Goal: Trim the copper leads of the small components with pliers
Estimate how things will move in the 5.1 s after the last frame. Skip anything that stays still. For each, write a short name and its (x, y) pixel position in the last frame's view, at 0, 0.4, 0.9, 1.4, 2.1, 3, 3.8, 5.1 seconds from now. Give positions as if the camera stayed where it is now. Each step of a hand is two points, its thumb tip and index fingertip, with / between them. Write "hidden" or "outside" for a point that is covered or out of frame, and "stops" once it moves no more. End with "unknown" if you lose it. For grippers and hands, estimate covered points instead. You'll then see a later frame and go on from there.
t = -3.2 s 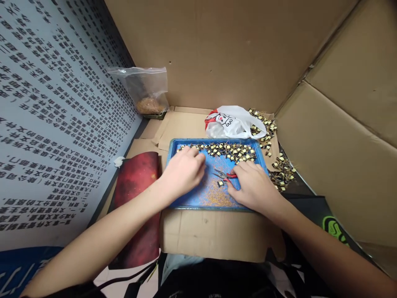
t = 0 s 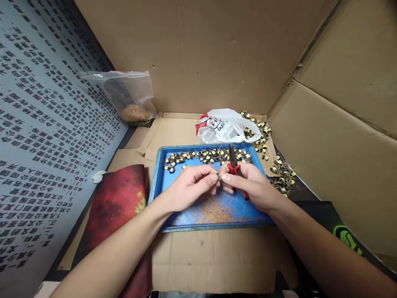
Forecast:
small yellow and black component with copper leads: (220, 176) (220, 175) (221, 176) (220, 179) (221, 179) (209, 163) stops
left hand: (221, 177)/(217, 191) (220, 177)/(219, 188) (222, 178)/(216, 191) (224, 182)/(219, 193) (226, 182)/(219, 193) (211, 165)/(216, 164) (210, 166)/(214, 164) (212, 166)/(211, 177)
right hand: (219, 176)/(226, 182) (223, 174)/(228, 181) (222, 174)/(227, 183) (220, 178)/(227, 185) (220, 182)/(227, 186) (229, 176)/(226, 171) (224, 178)/(213, 170) (226, 175)/(213, 178)

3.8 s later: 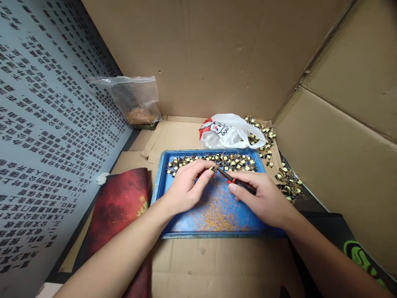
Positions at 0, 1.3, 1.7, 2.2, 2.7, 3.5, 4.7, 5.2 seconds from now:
left hand: (213, 173)/(218, 170) (216, 173)/(214, 183) (213, 169)/(214, 176) (213, 172)/(215, 173) (212, 166)/(213, 172) (215, 173)/(216, 177) (217, 175)/(214, 184) (215, 168)/(214, 181)
right hand: (228, 185)/(216, 176) (230, 183)/(217, 185) (230, 182)/(216, 174) (229, 181)/(216, 175) (230, 180)/(217, 172) (230, 180)/(217, 179) (230, 182)/(215, 181) (230, 179)/(224, 172)

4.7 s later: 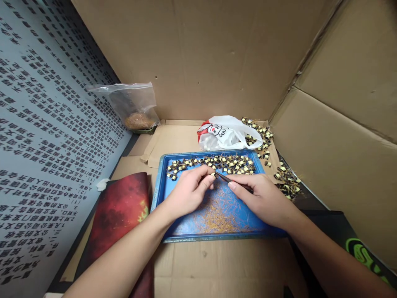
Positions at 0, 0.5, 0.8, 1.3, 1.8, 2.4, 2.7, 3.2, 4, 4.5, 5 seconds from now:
red and black needle-nose pliers: (232, 182) (235, 176) (236, 176) (244, 187) (248, 189) (246, 189) (245, 188) (245, 190) (250, 181) (245, 179) (247, 178)
small yellow and black component with copper leads: (213, 175) (212, 172) (214, 172) (221, 181) (226, 183) (224, 183) (222, 183) (220, 179) (223, 180) (226, 186) (226, 182)
left hand: (215, 176)/(214, 186) (214, 171)/(214, 183) (215, 174)/(212, 186) (223, 184)/(219, 193) (225, 189)/(228, 177) (228, 187)/(236, 178) (228, 190)/(236, 178) (223, 184)/(222, 171) (224, 183)/(227, 174) (229, 192)/(228, 185) (229, 190)/(228, 175)
right hand: (229, 183)/(214, 183) (229, 180)/(223, 174) (234, 180)/(220, 160) (227, 185)/(219, 177) (224, 189)/(231, 188) (223, 188)/(229, 187) (228, 187)/(228, 186) (227, 188)/(224, 182) (231, 181)/(230, 181) (229, 184)/(231, 186) (229, 180)/(232, 183)

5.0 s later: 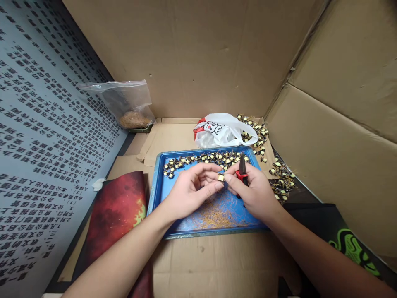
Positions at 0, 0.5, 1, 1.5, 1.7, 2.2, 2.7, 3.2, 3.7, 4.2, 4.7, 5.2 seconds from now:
red and black needle-nose pliers: (243, 174) (244, 182) (243, 183) (245, 187) (244, 187) (241, 177) (242, 177) (243, 181) (243, 178) (243, 177) (242, 172) (254, 144)
small yellow and black component with copper leads: (221, 178) (220, 179) (222, 183) (222, 183) (223, 184) (224, 188) (225, 189) (221, 189) (220, 185) (221, 178) (216, 173) (219, 159)
left hand: (225, 186)/(223, 172) (226, 188)/(224, 178) (228, 194)/(225, 182) (229, 195)/(222, 183) (229, 193)/(224, 185) (227, 189)/(229, 192) (226, 188)/(224, 190) (223, 184)/(220, 186) (219, 176)/(220, 182) (223, 180)/(220, 178) (219, 175)/(216, 172) (221, 165)/(218, 160)
right hand: (225, 176)/(228, 180) (226, 181)/(220, 175) (227, 181)/(227, 184) (227, 184)/(226, 187) (227, 183)/(229, 189) (224, 179)/(229, 185) (228, 181)/(227, 183) (225, 188)/(221, 183) (224, 180)/(225, 185) (225, 177)/(229, 184) (227, 174)/(230, 179) (246, 148)/(244, 135)

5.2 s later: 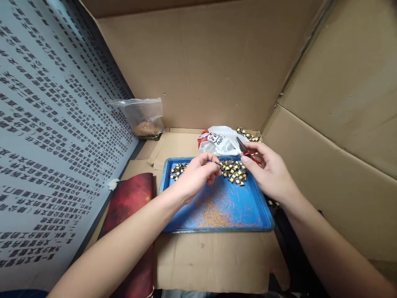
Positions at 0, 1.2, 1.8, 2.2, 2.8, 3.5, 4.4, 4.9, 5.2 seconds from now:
red and black needle-nose pliers: (248, 154) (229, 180) (229, 179) (229, 179) (231, 179) (233, 175) (233, 178) stops
small yellow and black component with copper leads: (219, 165) (210, 167) (210, 169) (211, 169) (214, 169) (210, 167) (212, 169) (213, 170) (213, 172)
left hand: (220, 169)/(219, 165) (211, 168)/(206, 167) (212, 168)/(207, 166) (213, 169)/(207, 167) (215, 171)/(209, 169) (213, 169)/(208, 167) (215, 169)/(208, 168) stops
right hand: (241, 157)/(240, 146) (228, 184)/(219, 172) (230, 183)/(220, 169) (230, 182)/(221, 169) (230, 181)/(223, 171) (232, 179)/(225, 170) (231, 182)/(223, 169) stops

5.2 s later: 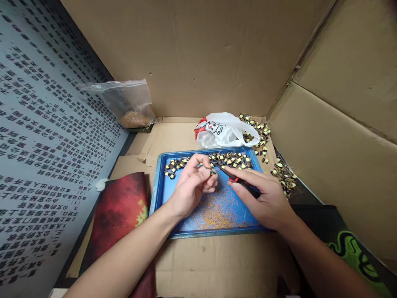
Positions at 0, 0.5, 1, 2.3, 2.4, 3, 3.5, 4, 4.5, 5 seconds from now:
right hand: (235, 184)/(223, 169) (232, 186)/(221, 171) (233, 186)/(223, 170) (234, 185)/(225, 170) (235, 185)/(225, 170) (235, 179)/(228, 167) (233, 186)/(223, 171) (233, 186)/(223, 172) (240, 177)/(233, 165) (230, 187)/(220, 173)

